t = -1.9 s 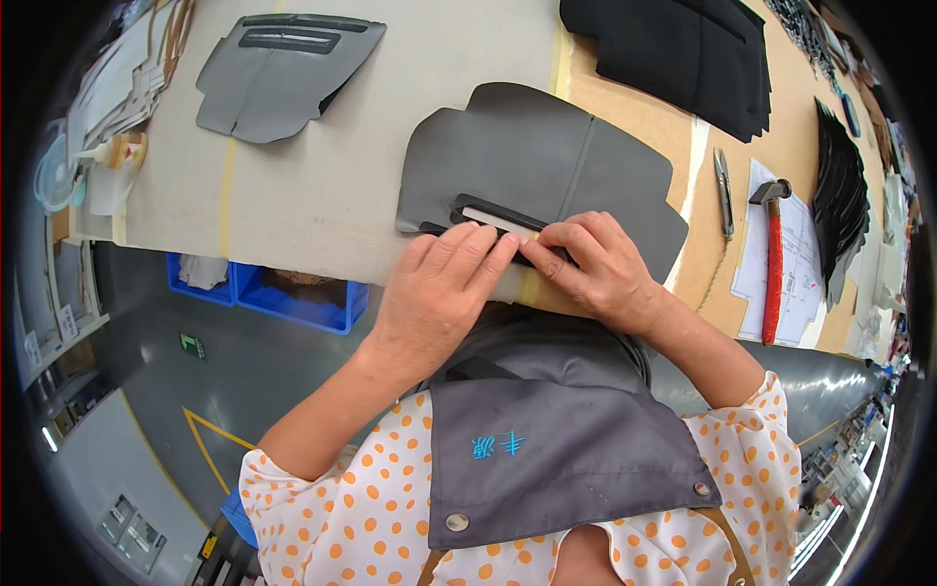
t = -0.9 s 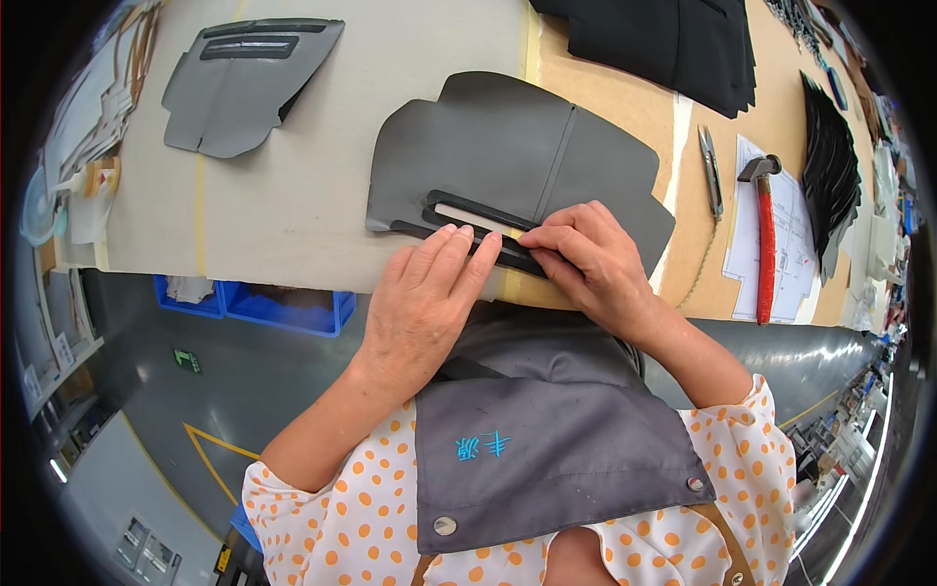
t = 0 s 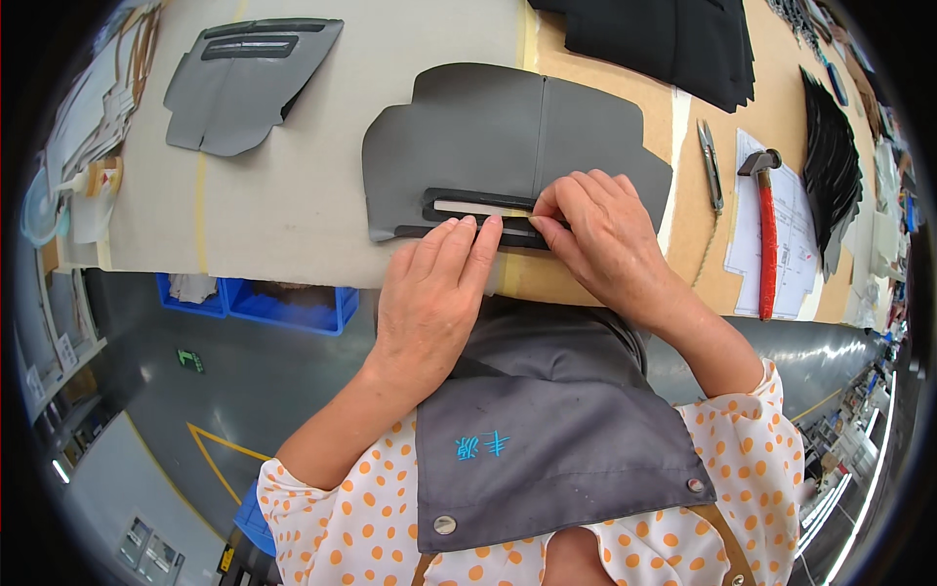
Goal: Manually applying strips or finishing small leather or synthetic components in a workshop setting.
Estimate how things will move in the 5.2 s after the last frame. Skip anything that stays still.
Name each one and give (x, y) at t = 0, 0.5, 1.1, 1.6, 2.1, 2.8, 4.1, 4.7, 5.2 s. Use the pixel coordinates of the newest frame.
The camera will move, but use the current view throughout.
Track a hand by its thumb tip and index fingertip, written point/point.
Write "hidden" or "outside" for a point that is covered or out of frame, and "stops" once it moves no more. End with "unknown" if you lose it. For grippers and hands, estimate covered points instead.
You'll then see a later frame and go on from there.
gray leather panel with open slot and black reverse: (512, 155) (519, 156) (517, 157) (521, 161) (521, 161) (522, 163) (523, 164) stops
right hand: (544, 227)/(556, 221) (541, 234)/(550, 232) (545, 246)/(527, 228) (558, 258)/(524, 234) (558, 260)/(529, 233) (554, 260)/(529, 235) (565, 266)/(531, 238) (568, 261)/(540, 241) (557, 263)/(545, 245)

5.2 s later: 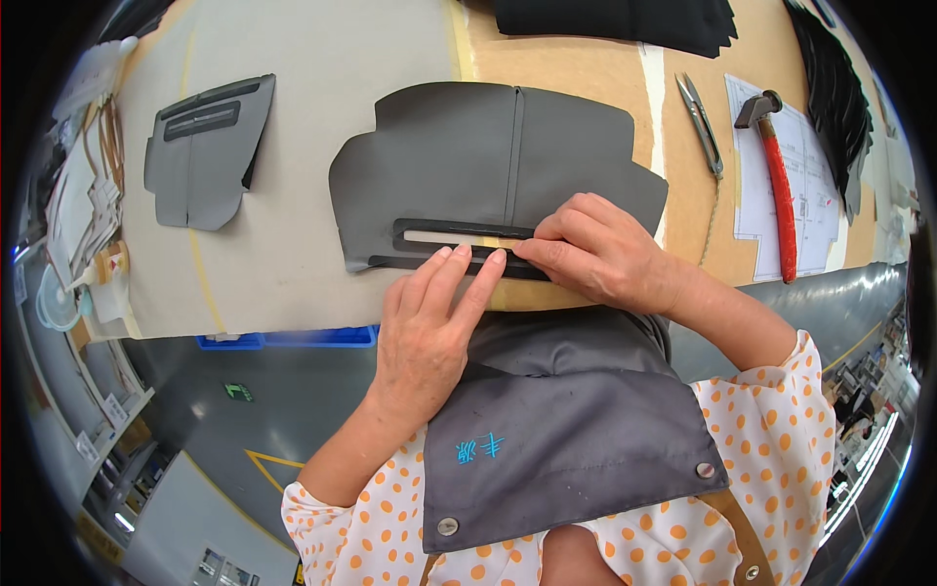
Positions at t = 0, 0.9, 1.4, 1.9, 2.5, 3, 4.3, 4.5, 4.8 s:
left hand: (447, 300)/(497, 258) (451, 306)/(493, 261) (452, 306)/(497, 257) (470, 305)/(496, 256) (464, 304)/(504, 255) (480, 304)/(515, 253) (524, 308)/(550, 262) stops
right hand: (547, 263)/(528, 250) (557, 282)/(524, 258) (556, 278)/(523, 254) (552, 274)/(526, 254) (566, 274)/(531, 256) (574, 274)/(537, 256) (602, 279)/(576, 259) (599, 268)/(581, 252) (606, 278)/(585, 257)

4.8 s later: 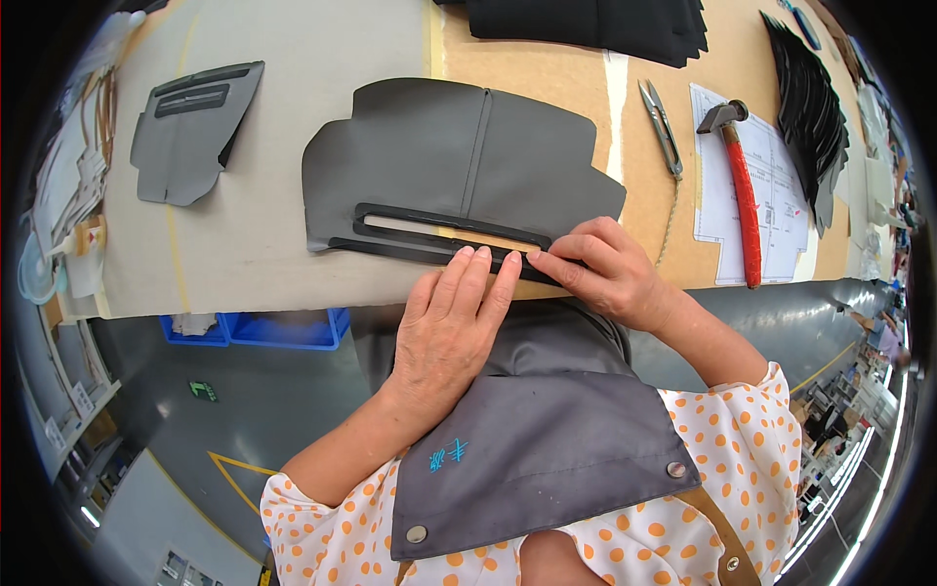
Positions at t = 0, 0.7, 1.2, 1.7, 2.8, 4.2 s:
left hand: (481, 300)/(509, 255) (490, 304)/(519, 258) (489, 304)/(521, 261) (484, 306)/(510, 262) (479, 308)/(510, 264) (406, 296)/(427, 242)
right hand: (563, 276)/(540, 253) (568, 270)/(543, 253) (577, 280)/(545, 257) (568, 282)/(538, 263) (557, 290)/(539, 264) (484, 292)/(460, 251)

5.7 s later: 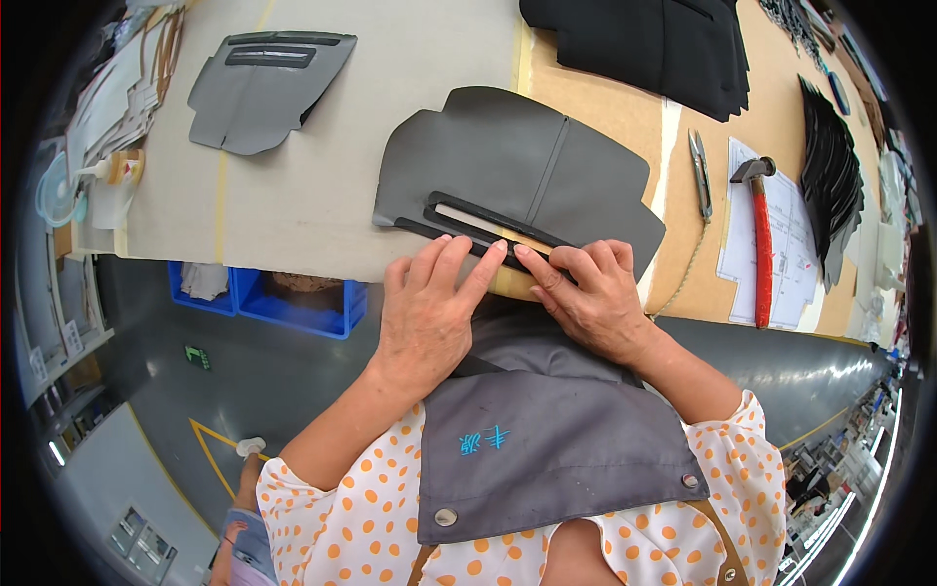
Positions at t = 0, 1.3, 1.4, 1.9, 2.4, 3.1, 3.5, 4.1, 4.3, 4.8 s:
gray leather panel with open slot and black reverse: (520, 182) (525, 192) (528, 193) (528, 185) (521, 182) (521, 182) (532, 188) (535, 243) (593, 200) (631, 23)
red-handled hammer: (761, 231) (755, 245) (677, 259) (595, 232) (665, 289) (649, 267) (749, 205) (762, 236) stops
left hand: (448, 294)/(501, 245) (406, 233)/(425, 195) (409, 206)/(418, 175) (423, 201)/(427, 181) (423, 198)/(428, 179) (419, 199)/(424, 178) (418, 200)/(423, 170) (414, 287)/(434, 261) (438, 170)/(444, 122) (427, 92)/(400, 35)
right hand: (540, 291)/(521, 252) (733, 284)/(741, 249) (681, 298)/(695, 243) (631, 294)/(611, 239) (638, 318)/(638, 280) (633, 308)/(651, 258) (734, 243)/(752, 201) (618, 320)/(608, 308) (711, 208)/(719, 181) (646, 15)/outside

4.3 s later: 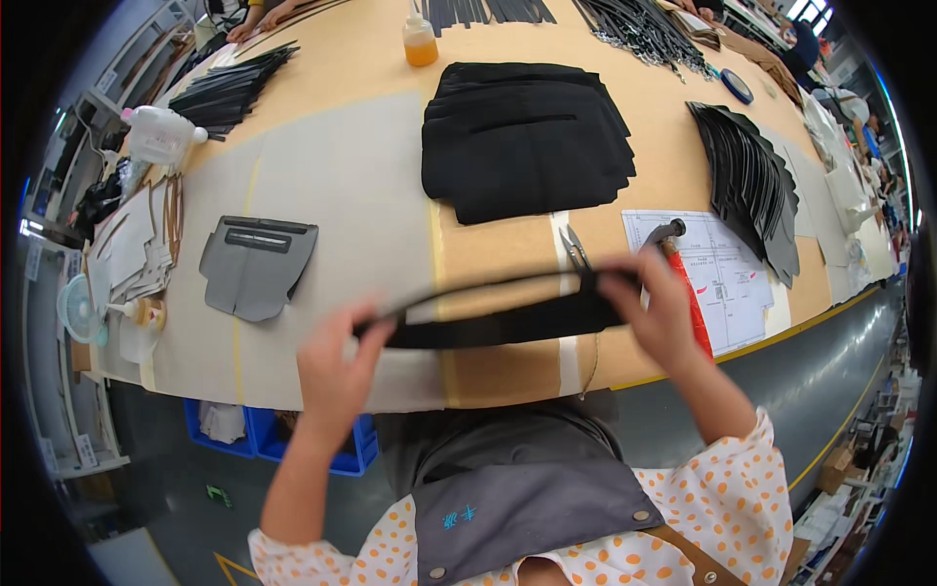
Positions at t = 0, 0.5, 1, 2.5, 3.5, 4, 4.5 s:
gray leather panel with open slot and black reverse: (501, 316) (513, 157) stops
gray leather panel with narrow black-edged slit: (256, 267) (256, 267) (388, 318) (490, 364) (492, 364) (489, 366) (466, 362)
left hand: (384, 324)/(380, 290) (372, 263)/(342, 222) (447, 365)/(439, 350) (439, 357)/(423, 310) (444, 360)/(423, 314) (435, 355)/(415, 312) (406, 321)/(402, 285)
right hand: (602, 282)/(598, 258) (513, 141)/(508, 102) (455, 282)/(457, 270) (448, 300)/(444, 290) (446, 323)/(420, 292) (434, 315)/(415, 285) (448, 302)/(430, 289)

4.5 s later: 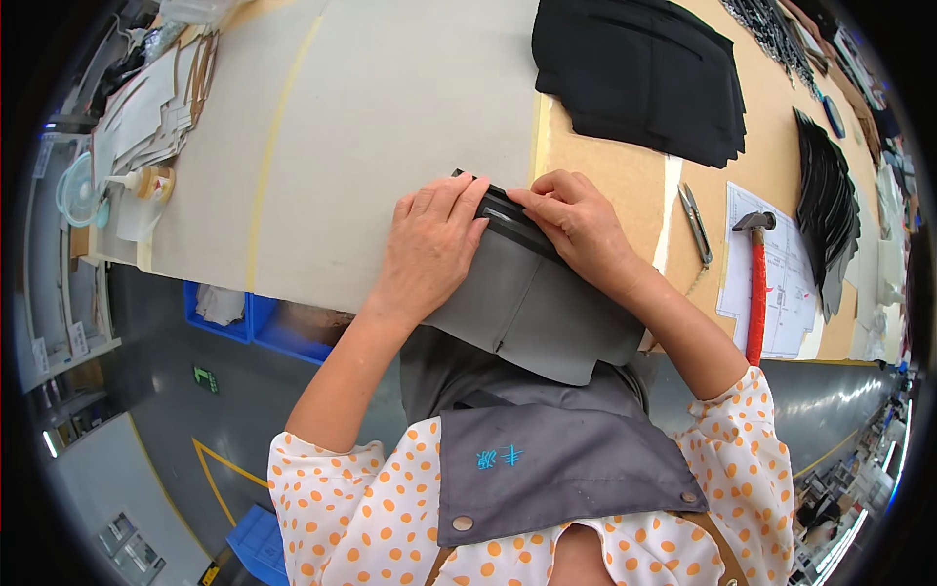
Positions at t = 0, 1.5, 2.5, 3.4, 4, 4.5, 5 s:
gray leather panel with narrow black-edged slit: (530, 284) (524, 285) (532, 287) (535, 288) (541, 289) (544, 302) (542, 287)
left hand: (478, 222)/(484, 180) (506, 248)/(542, 212) (536, 269)/(566, 234) (572, 293)/(597, 250) (585, 301)/(613, 262) (576, 289)/(605, 250) (487, 215)/(489, 187)
right hand: (533, 213)/(516, 193) (582, 247)/(554, 224) (610, 261)/(584, 239) (638, 279)/(620, 255) (649, 292)/(630, 268) (653, 283)/(635, 260) (637, 223)/(633, 205)

